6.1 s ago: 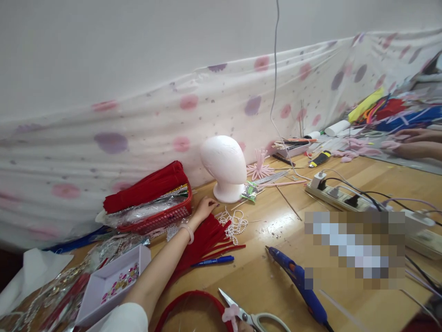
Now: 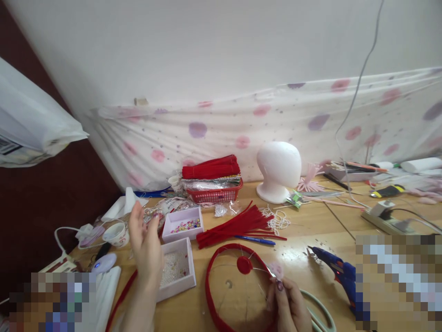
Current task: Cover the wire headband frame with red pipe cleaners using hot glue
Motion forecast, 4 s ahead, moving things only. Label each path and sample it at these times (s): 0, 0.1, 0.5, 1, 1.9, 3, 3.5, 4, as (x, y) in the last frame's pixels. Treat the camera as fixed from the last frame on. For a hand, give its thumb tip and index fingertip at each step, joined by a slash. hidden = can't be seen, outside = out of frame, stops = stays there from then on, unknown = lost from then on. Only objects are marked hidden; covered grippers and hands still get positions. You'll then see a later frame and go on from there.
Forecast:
red wire headband frame: (242, 288) (241, 286) (241, 291) (242, 287) (233, 276) stops
small pink ribbon piece: (276, 272) (276, 270) (280, 268) (275, 262) (285, 244) stops
red pipe cleaner: hidden hidden hidden hidden hidden (290, 239) (215, 301) (194, 275)
right hand: (278, 281)/(271, 290) (278, 282)/(271, 293) (279, 285)/(272, 297) (272, 284)/(269, 288) (283, 262)/(280, 259) (233, 238)/(224, 236) (223, 301)/(218, 296) (262, 257)/(257, 258)

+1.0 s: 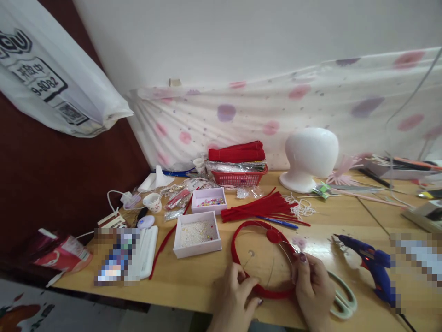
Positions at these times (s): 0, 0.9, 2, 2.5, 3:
red wire headband frame: (264, 259) (257, 249) stops
small pink ribbon piece: (299, 244) (309, 230) stops
red pipe cleaner: hidden hidden (328, 217) (248, 261) (226, 240)
left hand: (252, 298)/(258, 285) (241, 283)/(246, 264) (238, 270)/(238, 261) (212, 266)/(210, 264) (173, 250)/(166, 257)
right hand: (300, 257)/(294, 262) (311, 242)/(307, 241) (268, 211)/(259, 209) (261, 257)/(253, 255) (295, 231)/(287, 233)

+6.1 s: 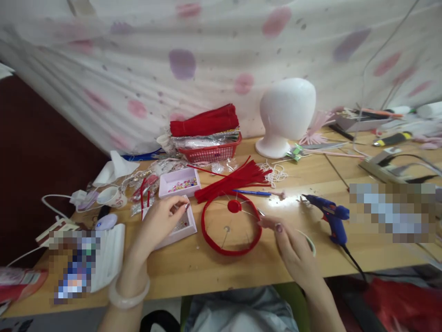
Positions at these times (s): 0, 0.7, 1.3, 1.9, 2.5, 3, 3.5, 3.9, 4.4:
red wire headband frame: (231, 223) (228, 242) (234, 256) (249, 255) (244, 249) (240, 245) (240, 248) (243, 250) (244, 250)
red pipe cleaner: (209, 172) (209, 172) (209, 172) (209, 172) (209, 172) (229, 157) (228, 163) (228, 169) (227, 176)
left hand: (185, 208)/(189, 208) (224, 239)/(202, 242) (223, 261)/(202, 269) (233, 250)/(234, 240) (200, 164)/(206, 162) (218, 172)/(216, 170) (225, 189)/(222, 186) (223, 186)/(222, 184) (222, 182)/(220, 178)
right hand: (278, 227)/(264, 224) (295, 258)/(292, 262) (342, 288)/(334, 283) (267, 267)/(261, 271) unknown

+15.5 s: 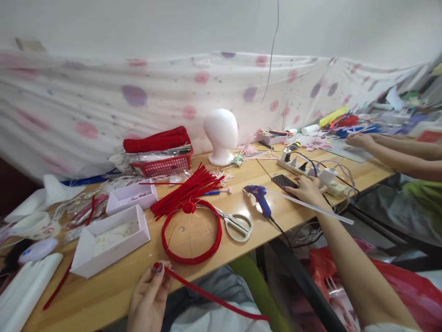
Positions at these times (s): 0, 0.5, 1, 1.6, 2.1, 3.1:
red pipe cleaner: (211, 297) (221, 283) (204, 289) (262, 272) (262, 274) (208, 279)
left hand: (164, 267)/(162, 264) (171, 263)/(174, 259) (193, 284)/(191, 289) (195, 288)/(202, 291) (202, 296)/(200, 312) (191, 277)/(193, 290)

